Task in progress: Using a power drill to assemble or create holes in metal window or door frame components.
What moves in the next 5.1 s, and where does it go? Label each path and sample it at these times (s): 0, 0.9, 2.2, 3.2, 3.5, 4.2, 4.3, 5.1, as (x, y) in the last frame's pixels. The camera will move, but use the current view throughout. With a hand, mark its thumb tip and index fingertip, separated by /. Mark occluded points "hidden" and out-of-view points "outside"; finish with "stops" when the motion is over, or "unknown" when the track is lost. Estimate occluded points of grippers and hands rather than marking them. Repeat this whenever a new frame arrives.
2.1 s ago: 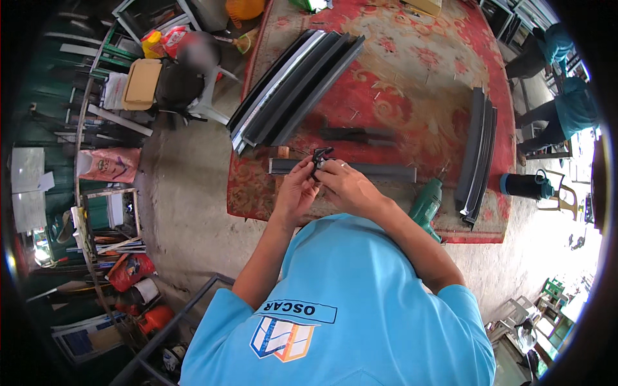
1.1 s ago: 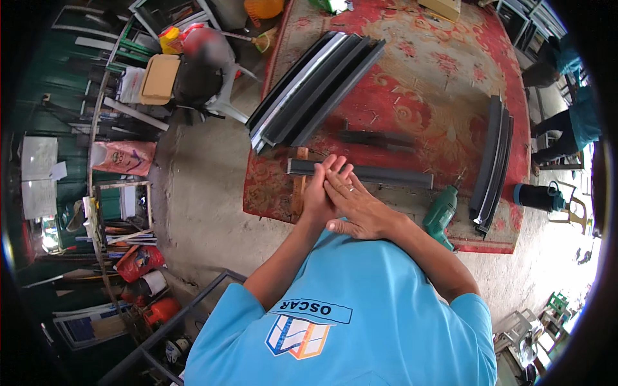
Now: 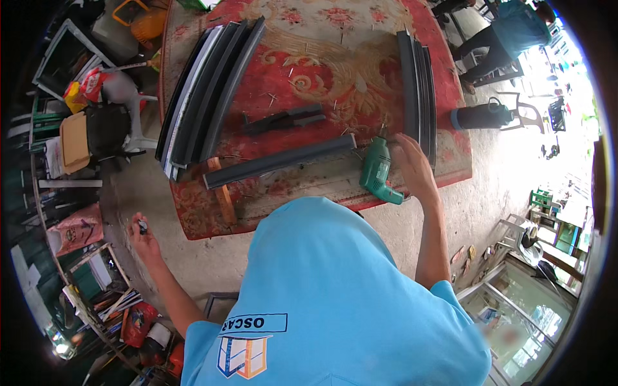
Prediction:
green power drill: (377, 170) (377, 165) (387, 154) (381, 154) (376, 151) (377, 141) (368, 152) (374, 140)
left hand: (131, 226)/(132, 218) (309, 171)/(304, 142) (320, 166)/(320, 145) (318, 160)/(320, 144) stops
right hand: (393, 150)/(395, 136) (368, 189)/(394, 159) (395, 172)/(404, 146) (390, 176)/(397, 147) (387, 170)/(389, 141) (381, 155)/(392, 139) (378, 167)/(386, 142) (382, 159)/(389, 133)

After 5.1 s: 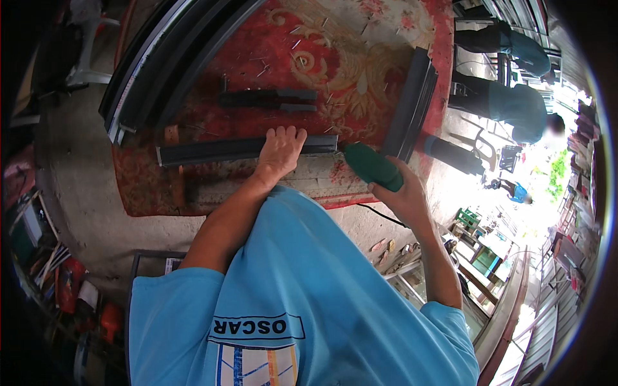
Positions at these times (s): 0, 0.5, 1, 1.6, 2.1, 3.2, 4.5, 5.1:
green power drill: (373, 166) (374, 165) (371, 167) (373, 165) (379, 145) (370, 217) (361, 201) (359, 203)
dark gray metal frame profile: (247, 149) (247, 149) (246, 148) (247, 148) (246, 147) (171, 111) (258, 155) (259, 165)
left hand: (290, 148)/(299, 133) (290, 148)/(298, 134) (290, 147)/(299, 134) (290, 147)/(300, 133) (291, 147)/(300, 134) (158, 17)/(142, 6) (197, 195)/(193, 188) (247, 177)/(241, 154)
right hand: (373, 187)/(385, 159) (374, 187)/(386, 160) (374, 188)/(386, 161) (377, 188)/(386, 157) (384, 157)/(391, 143) (370, 232)/(378, 214) (361, 218)/(371, 198) (360, 220)/(370, 199)

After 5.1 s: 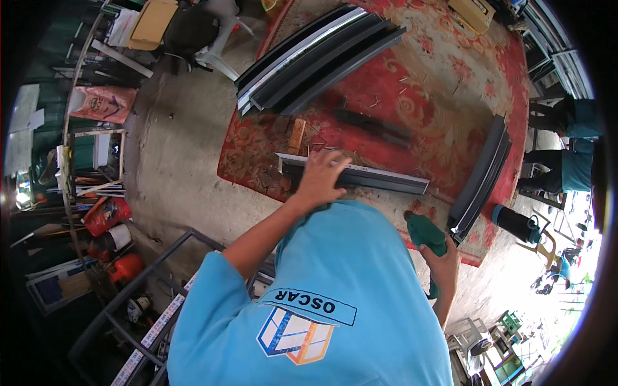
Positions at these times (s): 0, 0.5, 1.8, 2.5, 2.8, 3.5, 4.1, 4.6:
green power drill: (426, 234) (431, 240) (454, 215) (456, 210) (456, 207) (445, 215) (453, 214) (450, 223)
left hand: (339, 183)/(342, 161) (348, 184)/(362, 165) (371, 193)/(374, 175) stops
right hand: (423, 248)/(436, 234) (427, 254)/(439, 242) (451, 224)/(460, 219) (455, 221)/(464, 212) (457, 221)/(467, 207) (446, 230)/(459, 207) (451, 227)/(464, 214) (447, 235)/(459, 223)

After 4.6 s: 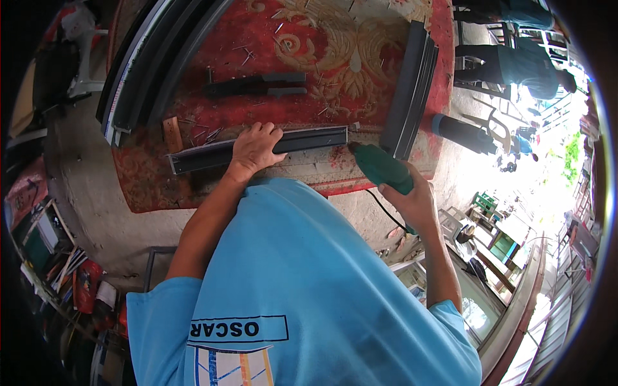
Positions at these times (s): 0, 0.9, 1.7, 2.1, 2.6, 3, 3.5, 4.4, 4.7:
green power drill: (383, 169) (383, 166) (375, 166) (368, 166) (385, 177) (377, 196) (374, 191) (371, 191) (374, 186)
dark gray metal frame profile: (258, 147) (258, 147) (257, 147) (255, 147) (257, 146) (256, 146) (277, 95) (365, 32) (364, 26)
left hand: (282, 155)/(277, 135) (281, 155)/(276, 135) (283, 155)/(278, 136) (284, 155)/(279, 136) (283, 152)/(278, 134) (277, 151)/(278, 128) (271, 126)/(250, 85) (339, 43)/(357, 36) (405, 105)/(388, 92)
right hand: (383, 186)/(394, 163) (385, 183)/(396, 161) (378, 186)/(388, 156) (376, 186)/(383, 157) (384, 194)/(395, 180) (373, 211)/(384, 195) (371, 207)/(385, 184) (367, 211)/(376, 192) (369, 208)/(379, 186)

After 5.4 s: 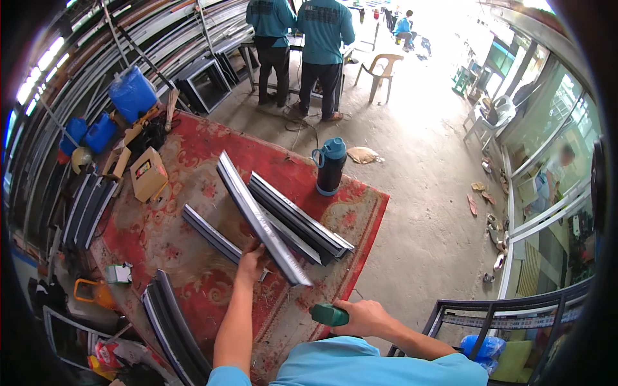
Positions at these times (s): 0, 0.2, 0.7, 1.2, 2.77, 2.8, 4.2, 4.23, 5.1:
green power drill: (329, 315) (326, 319) (329, 322) (315, 326) (315, 300) (313, 298) (284, 291) (284, 291) (276, 293)
dark gray metal frame profile: (259, 220) (222, 232) (264, 328) (256, 335) (263, 348) (263, 348) (272, 346) stops
left hand: (262, 243)/(266, 236) (216, 255)/(228, 245) (271, 349)/(260, 332) (267, 342)/(249, 330) (281, 340)/(272, 337) (280, 339)/(267, 334) (285, 337)/(271, 331) stops
right hand: (335, 331)/(337, 310) (330, 334)/(332, 314) (339, 335)/(335, 310) (327, 336)/(318, 315) (324, 312)/(320, 286) (321, 310)/(318, 284) (292, 299)/(286, 277) (293, 298)/(286, 278) (283, 297)/(269, 276)

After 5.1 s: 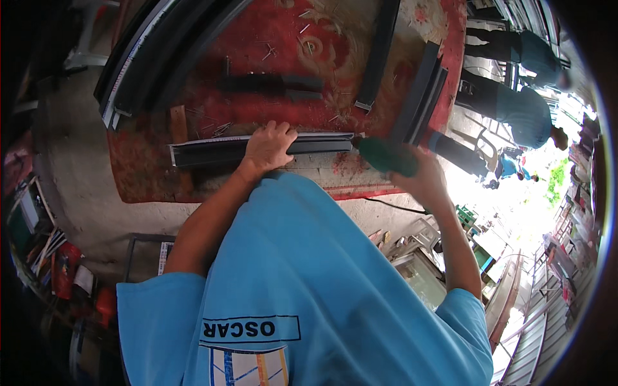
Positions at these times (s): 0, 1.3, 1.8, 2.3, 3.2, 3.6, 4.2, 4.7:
green power drill: (387, 156) (387, 177) (388, 177) (388, 177) (378, 188) (391, 164) (395, 196) (381, 206)
dark gray metal frame profile: (262, 149) (262, 147) (263, 148) (263, 148) (262, 145) (263, 142) (264, 138) (350, 93)
left hand: (288, 156)/(289, 137) (286, 156)/(288, 136) (286, 156)/(288, 136) (286, 156)/(287, 137) (286, 154)/(286, 135) (286, 151)/(287, 132) (285, 147)/(286, 127) (333, 133)/(319, 84)
right hand: (395, 174)/(403, 143) (387, 196)/(398, 174) (387, 197)/(398, 174) (388, 196)/(399, 174) (378, 212)/(392, 179) (399, 172)/(404, 160) (393, 210)/(401, 193) (378, 218)/(391, 201)

